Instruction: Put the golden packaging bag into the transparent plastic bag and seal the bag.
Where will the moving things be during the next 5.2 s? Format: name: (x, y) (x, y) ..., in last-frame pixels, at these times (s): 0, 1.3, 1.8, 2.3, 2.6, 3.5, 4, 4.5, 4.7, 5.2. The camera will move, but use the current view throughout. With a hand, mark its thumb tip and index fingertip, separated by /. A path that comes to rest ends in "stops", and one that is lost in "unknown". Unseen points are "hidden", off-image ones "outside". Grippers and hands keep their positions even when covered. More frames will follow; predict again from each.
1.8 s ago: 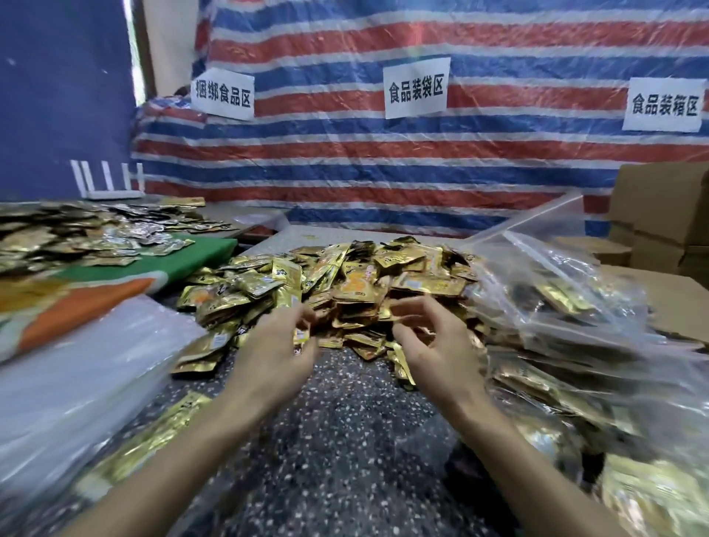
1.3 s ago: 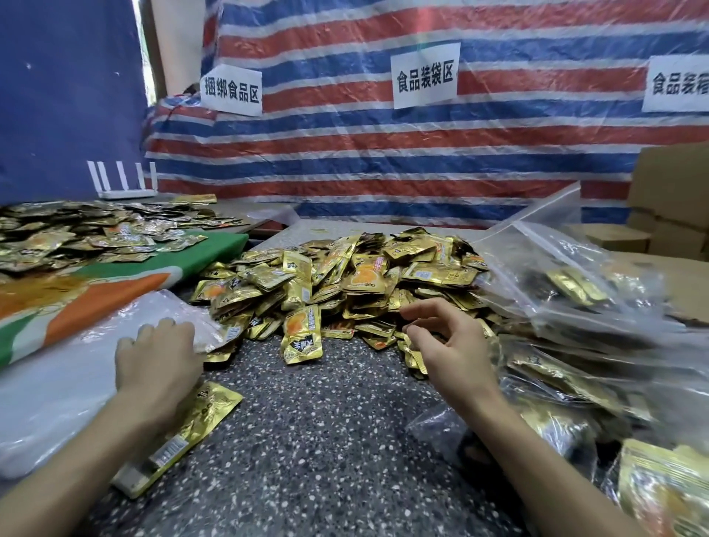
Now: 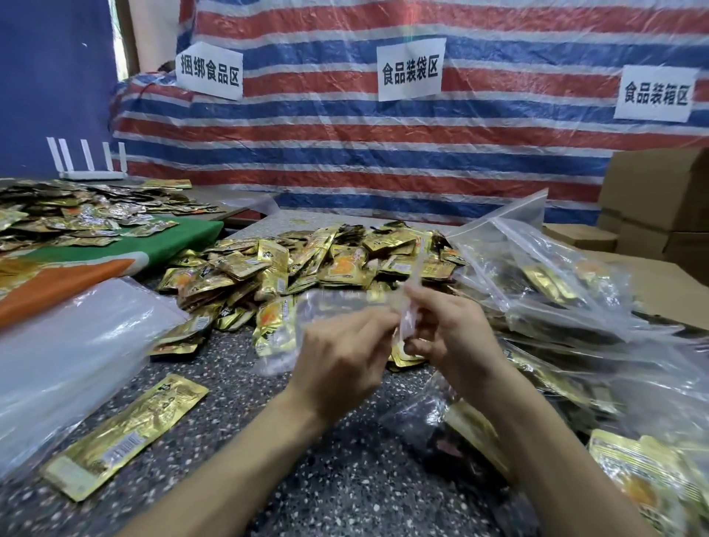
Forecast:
clear zip bag: (338, 316) (347, 344) (353, 322) (369, 340) (372, 336) (362, 346) (363, 360) (387, 360) (387, 367) (389, 319)
bundle of golden snack packets: (343, 267) (343, 267) (343, 267) (343, 267) (350, 262) (355, 210) (379, 254) (391, 316) (397, 331) (403, 325)
left hand: (387, 321)/(391, 316) (315, 302)/(314, 317) (322, 258)/(327, 266) (336, 283)/(341, 269) (334, 283)/(339, 279) (301, 178)/(288, 176) (363, 212)/(356, 204) (409, 275)/(393, 259) (379, 321)/(391, 280) (379, 238)/(396, 228)
right hand: (403, 280)/(399, 310) (411, 344)/(370, 323) (412, 320)/(399, 332) (412, 323)/(400, 337) (413, 322)/(399, 335) (398, 326)/(384, 335) (410, 321)/(400, 322) (407, 310)/(403, 305) (400, 314)/(398, 310) (443, 297)/(437, 290)

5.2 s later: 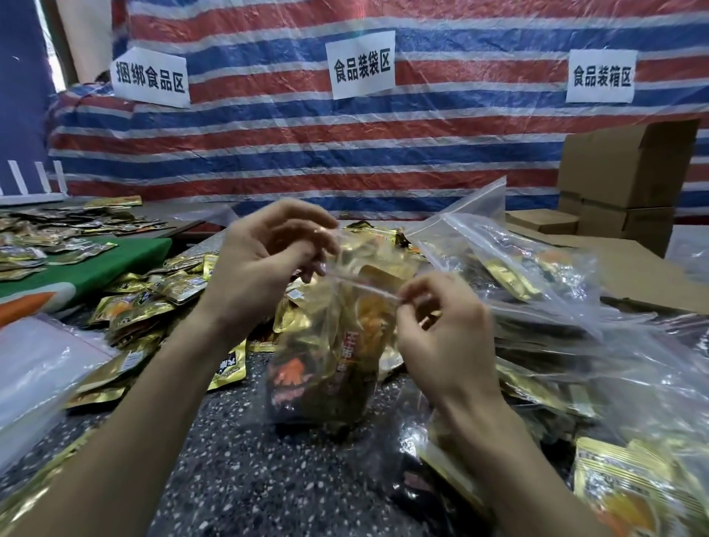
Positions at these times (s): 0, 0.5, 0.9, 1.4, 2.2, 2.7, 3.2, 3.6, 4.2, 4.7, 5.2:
clear zip bag: (338, 338) (352, 316) (376, 343) (358, 359) (344, 358) (346, 337) (337, 350) (339, 362) (334, 366) (328, 362) (320, 372)
bundle of golden snack packets: (354, 343) (357, 339) (368, 365) (352, 378) (338, 386) (327, 366) (323, 383) (332, 381) (315, 416) (298, 436) (280, 448)
bundle of golden snack packets: (229, 363) (229, 363) (229, 363) (229, 363) (229, 363) (214, 344) (280, 156) (318, 222) (339, 301) (325, 390) (313, 407)
left hand: (317, 245)/(334, 230) (286, 295)/(288, 293) (314, 339)/(309, 289) (321, 299)/(324, 301) (318, 265)/(319, 280) (228, 325)/(218, 334) (292, 191)/(294, 165) (327, 253)/(327, 224) (326, 271)/(326, 244) (281, 291)/(294, 256) (276, 270)/(280, 260)
right hand: (399, 304)/(391, 298) (421, 285)/(417, 273) (406, 292)/(401, 280) (383, 318)/(371, 317) (382, 304)/(377, 300) (402, 318)/(388, 328) (366, 340)/(357, 354) (386, 324)/(379, 325) (412, 276)/(422, 251) (395, 289)/(387, 286) (389, 301)/(391, 315)

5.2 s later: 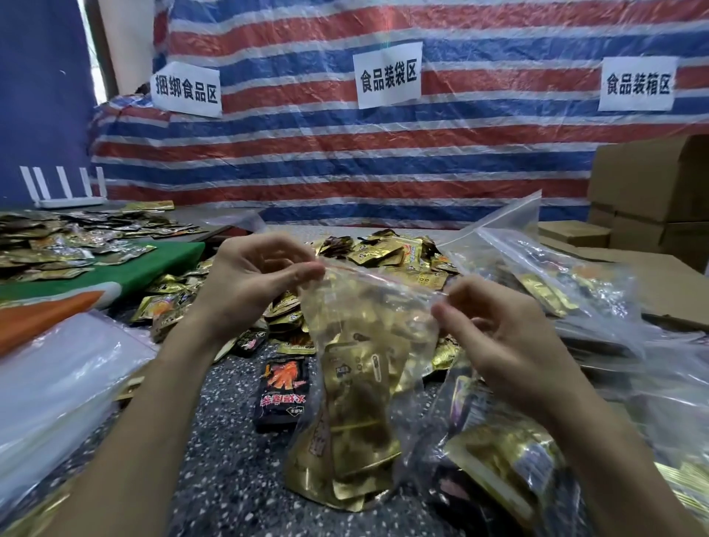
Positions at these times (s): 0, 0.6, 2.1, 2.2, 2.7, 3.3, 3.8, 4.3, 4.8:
clear zip bag: (360, 376) (382, 347) (362, 363) (362, 360) (374, 367) (383, 393) (372, 392) (370, 449) outside
bundle of golden snack packets: (327, 448) (349, 412) (320, 424) (319, 421) (315, 427) (333, 458) (321, 480) outside outside
bundle of golden snack packets: (360, 410) (377, 385) (332, 396) (331, 394) (329, 418) outside hidden hidden hidden
left hand: (318, 276)/(322, 267) (315, 250)/(303, 224) (336, 250)/(343, 259) (342, 250)/(348, 261) (358, 255)/(362, 266) (326, 287)/(327, 302) (276, 267)/(288, 269) (266, 301)/(265, 299) (323, 310)/(324, 305)
right hand: (429, 310)/(431, 324) (480, 274)/(490, 240) (336, 259)/(348, 263) (332, 255)/(353, 262) (371, 268)/(370, 262) (451, 331)/(452, 325) (506, 310)/(505, 300) (508, 307)/(501, 290) (330, 320)/(319, 290)

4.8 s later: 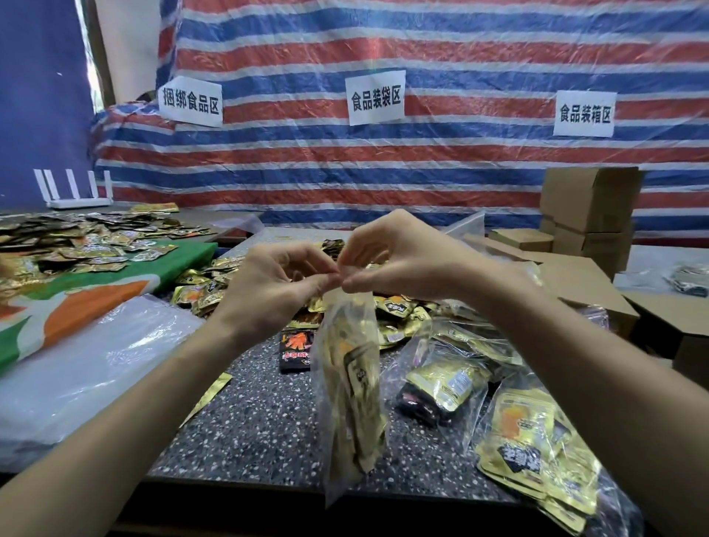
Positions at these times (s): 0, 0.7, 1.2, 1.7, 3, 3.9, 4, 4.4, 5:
clear zip bag: (349, 382) (346, 356) (347, 361) (346, 361) (364, 362) (514, 144) (475, 207) (466, 284) (489, 290)
bundle of golden snack packets: (343, 404) (308, 400) (307, 403) (305, 410) (313, 412) (517, 170) (484, 207) (482, 298) (495, 291)
bundle of golden snack packets: (363, 393) (340, 389) (338, 391) (334, 393) (351, 395) (526, 160) (488, 201) hidden hidden
left hand: (339, 282)/(342, 277) (340, 270)/(338, 266) (340, 272)/(340, 275) (326, 270)/(323, 277) (351, 267)/(351, 274) (404, 245)/(411, 234) (405, 254)/(415, 244) (386, 276)/(396, 267) (242, 332)/(244, 317)
right hand: (344, 285)/(338, 272) (341, 272)/(339, 272) (344, 279)/(342, 279) (330, 270)/(335, 277) (439, 373)/(444, 325) (511, 156)/(528, 143) (492, 221)/(497, 192) (446, 283)/(474, 291) (322, 352)/(321, 324)

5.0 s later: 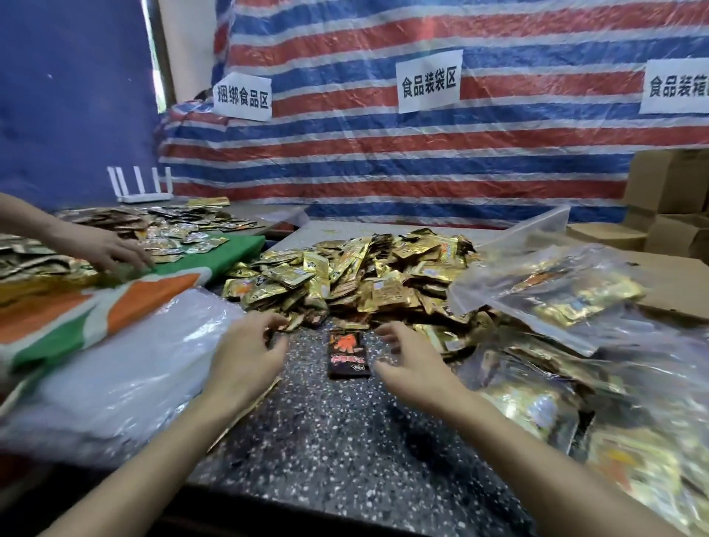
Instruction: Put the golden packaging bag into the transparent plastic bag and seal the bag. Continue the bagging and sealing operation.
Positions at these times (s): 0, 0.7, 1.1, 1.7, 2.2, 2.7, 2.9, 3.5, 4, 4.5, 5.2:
clear zip bag: hidden (226, 314) (375, 265) (447, 353) (414, 375) (372, 372) (366, 354) (376, 315) (384, 309) (387, 309) (368, 304)
bundle of golden snack packets: (349, 260) (349, 260) (349, 260) (349, 260) (349, 260) (349, 260) (349, 260) (349, 260) (349, 260) (351, 252) (351, 222)
left hand: (291, 333)/(293, 317) (228, 326)/(215, 343) (363, 296)/(360, 298) (486, 437)/(467, 390) (396, 341)/(409, 378) (359, 314)/(372, 326) (361, 288)/(372, 306) (387, 245)/(371, 253) (360, 278)/(340, 267) (346, 254)/(335, 260) (351, 207)/(343, 211)
right hand: (376, 361)/(374, 328) (383, 365)/(377, 337) (432, 261)/(410, 305) (475, 343)/(480, 358) (483, 348)/(485, 331) (428, 361)/(411, 349) (423, 338)/(414, 346) (420, 289)/(407, 295) (414, 287)/(404, 294) (416, 287)/(405, 291) (415, 273)/(409, 270)

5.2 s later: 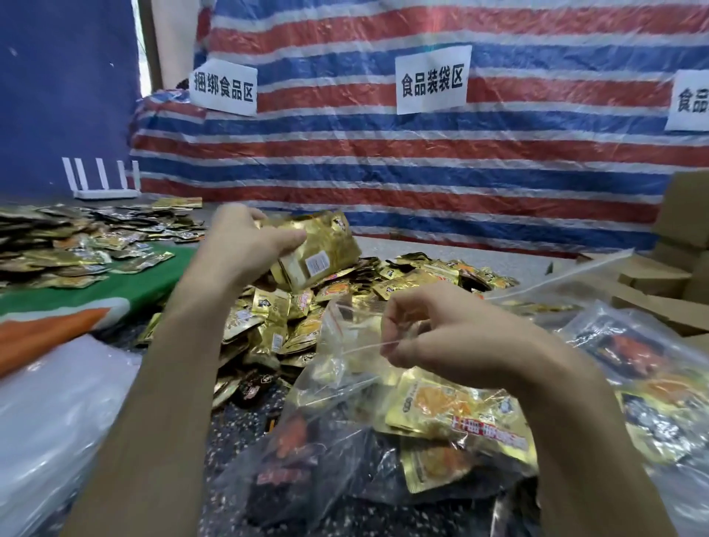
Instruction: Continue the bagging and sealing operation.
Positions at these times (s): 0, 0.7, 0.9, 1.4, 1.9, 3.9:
clear zip bag: (310, 415) (314, 411) (312, 420) (317, 416) (326, 391) (372, 398)
bundle of golden snack packets: (314, 250) (297, 257) (303, 276) (301, 294) (334, 349) (358, 427)
left hand: (306, 236)/(294, 241) (307, 213)/(301, 189) (313, 226)/(311, 221) (300, 247)/(285, 253) (374, 266)/(317, 303) (331, 338)/(321, 345)
right hand: (394, 358)/(384, 355) (371, 359)/(363, 356) (369, 356)/(360, 358) (368, 355)/(352, 352) (338, 309)/(324, 293) (460, 321)/(437, 328)

